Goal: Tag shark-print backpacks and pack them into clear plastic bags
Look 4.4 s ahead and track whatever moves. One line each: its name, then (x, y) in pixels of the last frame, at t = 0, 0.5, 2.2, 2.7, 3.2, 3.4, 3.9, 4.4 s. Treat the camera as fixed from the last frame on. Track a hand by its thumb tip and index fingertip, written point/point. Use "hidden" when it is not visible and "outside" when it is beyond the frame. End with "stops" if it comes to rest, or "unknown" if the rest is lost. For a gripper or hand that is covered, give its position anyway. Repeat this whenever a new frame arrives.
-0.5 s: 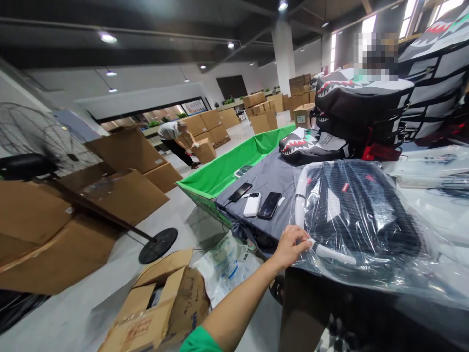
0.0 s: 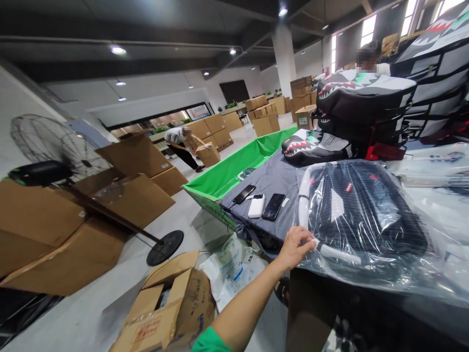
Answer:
backpack in clear plastic bag: (361, 215) (356, 214) (337, 185) (247, 172) stops
shark-print backpack: (317, 148) (317, 148) (317, 148) (317, 148) (321, 156) (330, 177) (353, 216) (356, 210)
red hang tag: hidden hidden hidden (331, 180) (331, 180) (296, 220) hidden hidden
left hand: (314, 244)/(310, 248) (317, 243)/(313, 247) (297, 225)/(294, 209) (302, 227)/(303, 223) (305, 225)/(304, 221) (291, 223)/(293, 218) (401, 325)/(398, 304) (400, 288)/(396, 288)

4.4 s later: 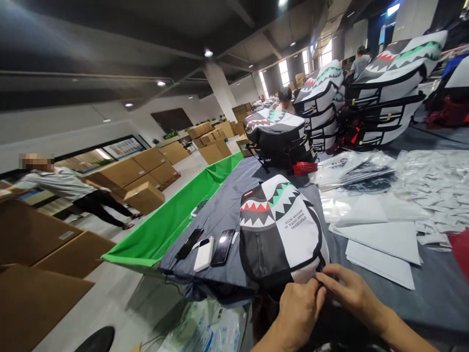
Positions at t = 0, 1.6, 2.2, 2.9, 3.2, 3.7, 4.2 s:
white wrapping sheet: (380, 262) (367, 327) (308, 321) (306, 305) (303, 307) (320, 311) (324, 297)
left hand: (318, 289)/(317, 290) (347, 296)/(355, 306) (285, 323)/(290, 322) (272, 282)/(269, 294) (278, 305)/(279, 305) (303, 304)/(298, 299) (292, 305)/(307, 304)
right hand: (330, 281)/(317, 275) (361, 322)/(353, 307) (306, 326)/(302, 306) (322, 298)/(305, 291) (319, 304)/(301, 291) (318, 309)/(319, 296) (326, 278)/(333, 279)

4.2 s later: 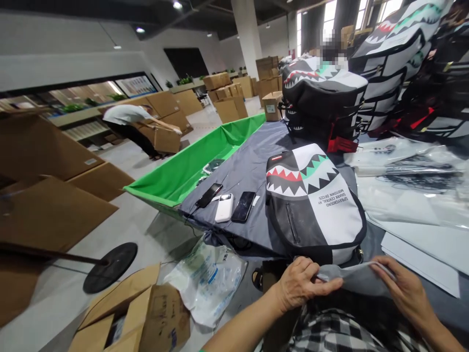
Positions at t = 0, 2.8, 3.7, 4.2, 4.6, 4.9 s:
shark-print backpack: (314, 203) (323, 174) (322, 182) (320, 189) (312, 194) (314, 194)
white wrapping sheet: (352, 279) (348, 205) (346, 211) (334, 229) (324, 251) (321, 247)
left hand: (319, 277)/(340, 282) (323, 218)/(310, 203) (307, 206)/(315, 206) (305, 229)/(313, 228) (312, 261)/(304, 252) (310, 251)/(303, 253)
right hand: (372, 267)/(370, 267) (367, 197)/(373, 194) (378, 213)/(366, 216) (361, 230)/(348, 228) (344, 252)/(334, 246) (339, 243)/(332, 242)

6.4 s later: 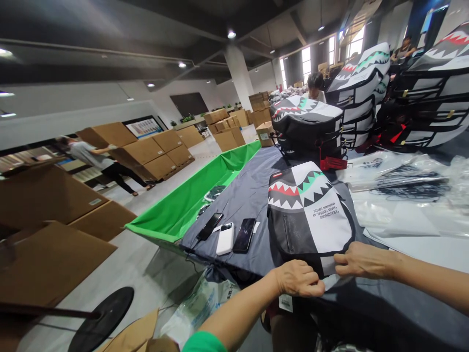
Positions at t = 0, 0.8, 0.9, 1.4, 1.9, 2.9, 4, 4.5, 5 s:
shark-print backpack: (309, 216) (311, 219) (312, 221) (311, 217) (310, 220) (318, 215) (311, 221) (311, 221) (315, 223)
white wrapping sheet: (330, 278) (330, 283) (328, 286) (346, 276) (344, 277) (353, 260) (361, 274) stops
left hand: (319, 284)/(318, 287) (307, 294)/(313, 293) (309, 304)/(314, 304) (341, 285)/(333, 297) (339, 292)/(328, 288) (353, 276)/(348, 270) (344, 285)/(345, 290) (344, 284)/(342, 287) (345, 289)/(345, 290)
right hand: (340, 264)/(345, 274) (367, 284)/(353, 284) (367, 281)/(361, 278) (356, 259)/(355, 269) (356, 260)/(356, 258) (355, 271)/(346, 269) outside outside outside

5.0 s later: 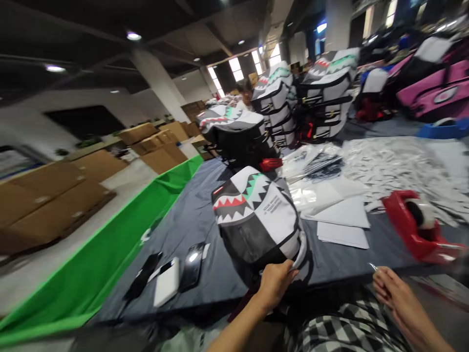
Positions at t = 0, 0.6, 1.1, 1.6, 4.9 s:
shark-print backpack: (259, 221) (259, 219) (259, 218) (260, 217) (248, 223)
white wrapping sheet: (301, 250) (302, 248) (302, 246) (304, 247) (261, 283)
piece of clear tape: (374, 268) (297, 266) (299, 260) (300, 260) hidden
left hand: (292, 268)/(293, 269) (297, 275)/(294, 268) (296, 263)/(298, 264) (296, 263)/(300, 258) (328, 303)/(334, 288)
right hand: (374, 262)/(376, 273) (298, 265)/(300, 273) (296, 268)/(299, 269) (297, 262)/(302, 267) unknown

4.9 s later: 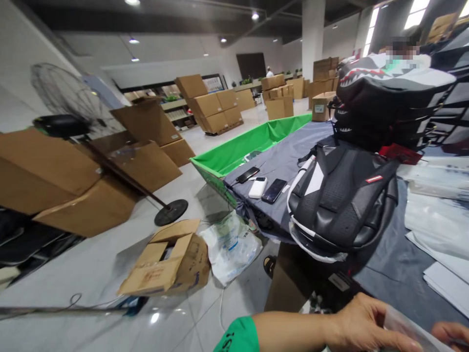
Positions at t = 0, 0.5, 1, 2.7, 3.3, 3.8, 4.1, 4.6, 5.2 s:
red hang tag: (339, 280) (342, 297) (345, 318) (352, 296) (333, 289) (343, 294) (337, 293) stops
small clear plastic sleeve: (410, 330) (388, 321) (371, 314) (351, 290) (334, 282) (347, 287) (340, 293) (339, 298) (343, 300)
left hand: (427, 351)/(422, 345) (368, 280)/(351, 258) (348, 268)/(348, 284) (337, 259)/(331, 255) (327, 260)/(329, 260) (333, 260)/(325, 258) (331, 262)/(329, 262) (337, 262)/(341, 264) (340, 264)/(338, 262)

